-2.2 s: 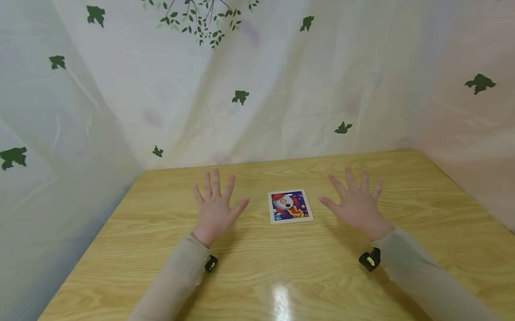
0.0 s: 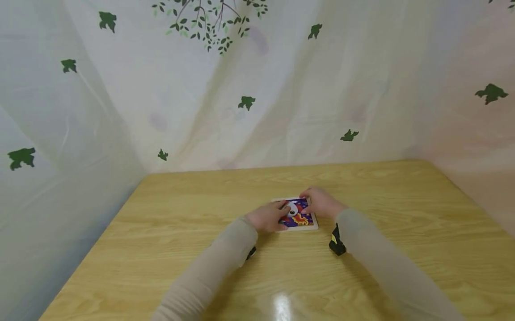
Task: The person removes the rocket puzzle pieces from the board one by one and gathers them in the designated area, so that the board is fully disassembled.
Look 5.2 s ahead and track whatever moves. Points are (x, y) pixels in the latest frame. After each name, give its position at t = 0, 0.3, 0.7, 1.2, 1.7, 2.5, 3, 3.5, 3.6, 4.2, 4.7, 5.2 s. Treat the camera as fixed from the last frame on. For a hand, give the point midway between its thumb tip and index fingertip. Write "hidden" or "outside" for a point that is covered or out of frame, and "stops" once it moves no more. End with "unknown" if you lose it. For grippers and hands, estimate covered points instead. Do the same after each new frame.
dark purple corner puzzle piece: (303, 202) (303, 202) (303, 202) (303, 202) (303, 202) (304, 201) (305, 199) (327, 193) (336, 192) (379, 198) (383, 202) (381, 202)
right hand: (300, 203) (301, 203) (301, 204) (301, 204) (301, 205) (300, 203) (301, 202) (323, 195) (331, 194) (373, 200) (377, 205) (376, 205)

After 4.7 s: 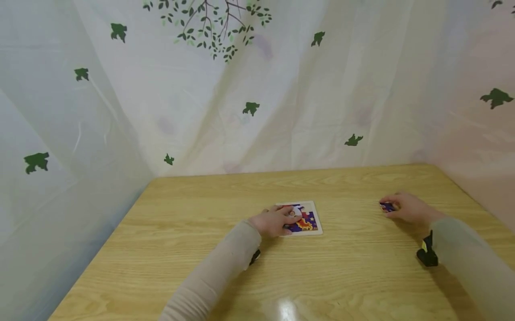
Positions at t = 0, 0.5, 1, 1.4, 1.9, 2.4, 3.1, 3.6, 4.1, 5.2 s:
white, red and purple edge puzzle piece: (298, 208) (298, 208) (298, 208) (298, 208) (298, 208) (298, 208) (295, 209) (296, 207) (297, 207) (314, 200)
right hand: (382, 210) (381, 210) (351, 203) (315, 201) (302, 205) (300, 206) (298, 208) (298, 207) (298, 206) (312, 197)

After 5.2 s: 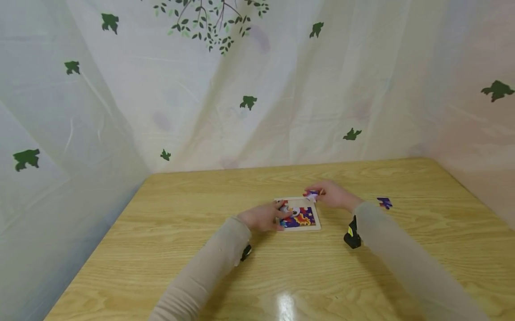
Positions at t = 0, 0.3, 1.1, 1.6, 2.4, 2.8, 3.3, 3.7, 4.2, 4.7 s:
white, red and purple edge puzzle piece: (313, 195) (328, 193) (360, 193) (364, 197) stops
right hand: (310, 193) (325, 193) (357, 191) (361, 197) (361, 198) (362, 201) (364, 198) (345, 196) (315, 197) (301, 199)

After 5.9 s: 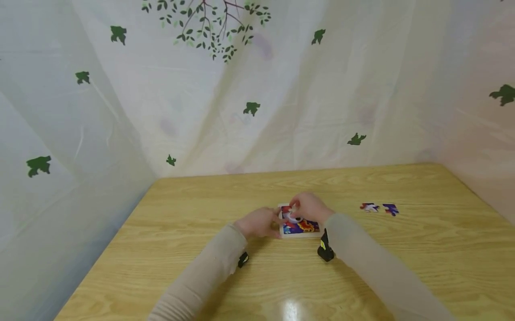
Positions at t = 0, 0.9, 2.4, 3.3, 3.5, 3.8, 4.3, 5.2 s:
red corner puzzle piece: (286, 210) (286, 210) (286, 209) (297, 203) (304, 201) (318, 201) (333, 200) (345, 204)
right hand: (290, 211) (290, 211) (287, 209) (298, 203) (305, 201) (319, 199) (335, 198) (343, 204)

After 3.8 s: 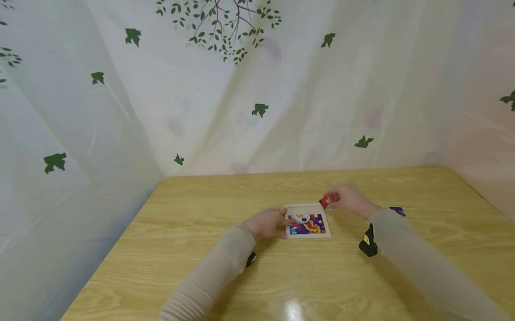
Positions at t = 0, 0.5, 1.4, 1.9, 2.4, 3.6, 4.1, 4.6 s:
red corner puzzle piece: (325, 202) (340, 201) (352, 206) (353, 203) (356, 206) stops
right hand: (325, 201) (342, 200) (350, 206) (352, 204) (356, 206) (354, 206) (334, 208) (316, 216)

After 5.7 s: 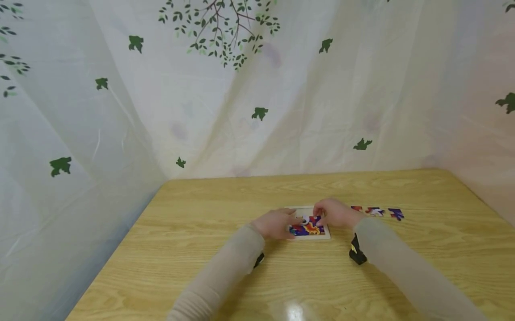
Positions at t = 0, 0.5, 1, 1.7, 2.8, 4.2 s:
right hand: (315, 221) (315, 221) (314, 219) (314, 220) (313, 219) (322, 211)

